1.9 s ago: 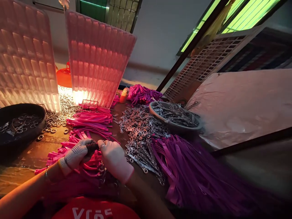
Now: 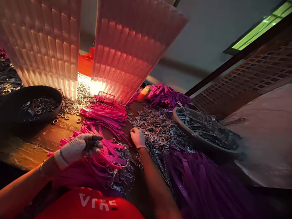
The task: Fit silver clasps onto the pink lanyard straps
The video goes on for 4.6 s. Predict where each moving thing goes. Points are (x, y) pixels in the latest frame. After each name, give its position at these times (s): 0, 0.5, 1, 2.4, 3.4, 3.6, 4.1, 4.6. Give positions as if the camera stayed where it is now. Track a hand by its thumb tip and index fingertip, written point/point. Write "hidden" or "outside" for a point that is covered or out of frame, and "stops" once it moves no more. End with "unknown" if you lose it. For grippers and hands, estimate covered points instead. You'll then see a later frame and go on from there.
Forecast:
pink lanyard strap with clasp: hidden (108, 171) (106, 162) hidden hidden hidden hidden hidden
pink lanyard strap with clasp: hidden hidden hidden (87, 173) (105, 168) (105, 167) (105, 168) (103, 162)
left hand: (94, 144)/(100, 139) (112, 155)/(105, 162) unknown
right hand: (132, 131)/(130, 131) (111, 157)/(104, 150) (111, 159)/(108, 153) (108, 175)/(102, 173) (113, 153)/(110, 148) (112, 153)/(111, 144) (110, 161)/(113, 160) (129, 153)/(131, 155)

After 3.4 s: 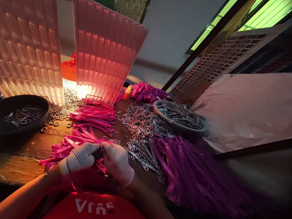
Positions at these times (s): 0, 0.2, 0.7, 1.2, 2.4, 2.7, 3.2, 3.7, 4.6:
right hand: (104, 148)/(101, 145) (104, 149)/(102, 141) (103, 157)/(106, 156) (120, 147)/(122, 150) (101, 154)/(98, 145) (100, 153)/(98, 157) (108, 130)/(109, 135) (105, 136)/(106, 138) (98, 151)/(93, 147)

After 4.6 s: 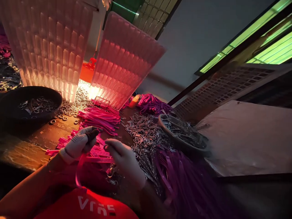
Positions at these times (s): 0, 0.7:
pink lanyard strap with clasp: (80, 167) (102, 159)
left hand: (97, 134)/(98, 136) (108, 151)/(104, 157)
right hand: (108, 148)/(103, 144) (112, 151)/(108, 147)

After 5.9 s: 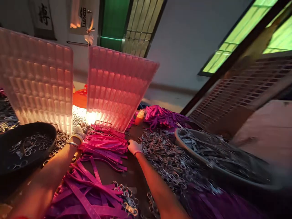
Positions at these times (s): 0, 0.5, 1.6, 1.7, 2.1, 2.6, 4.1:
handful of silver metal rings: hidden (79, 139) (80, 168) (78, 165) (72, 155) hidden (72, 157)
left hand: (84, 121)/(86, 123) (78, 132)/(82, 132) (87, 157)/(83, 157) unknown
right hand: (124, 143)/(127, 144) (121, 145)/(119, 144) (88, 156)/(91, 161) (87, 155)/(92, 160) (105, 162)/(106, 165) (90, 159)/(93, 159) (94, 163)/(96, 162)

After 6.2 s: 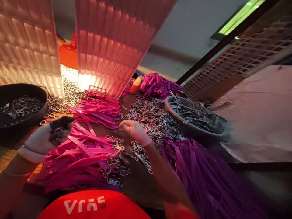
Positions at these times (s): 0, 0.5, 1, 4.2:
right hand: (120, 126)/(119, 128) (121, 119)/(121, 118) (98, 150)/(96, 152) (65, 122)/(71, 126)

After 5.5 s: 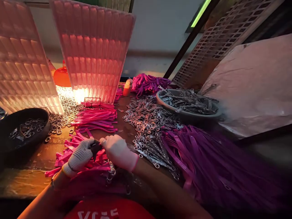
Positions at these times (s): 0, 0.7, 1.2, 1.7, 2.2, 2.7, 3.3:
handful of silver metal rings: (95, 147) (97, 151) (93, 149) (90, 146) (74, 153) hidden hidden
pink lanyard strap with clasp: (101, 157) (101, 158) (90, 152) hidden hidden hidden hidden
left hand: (102, 146)/(100, 151) (101, 152)/(103, 154) unknown
right hand: (106, 144)/(104, 144) (103, 153)/(104, 150) (110, 159)/(116, 154) (146, 132)/(145, 133) (144, 134)/(143, 135) (119, 140)/(116, 137) (105, 149)/(101, 147)

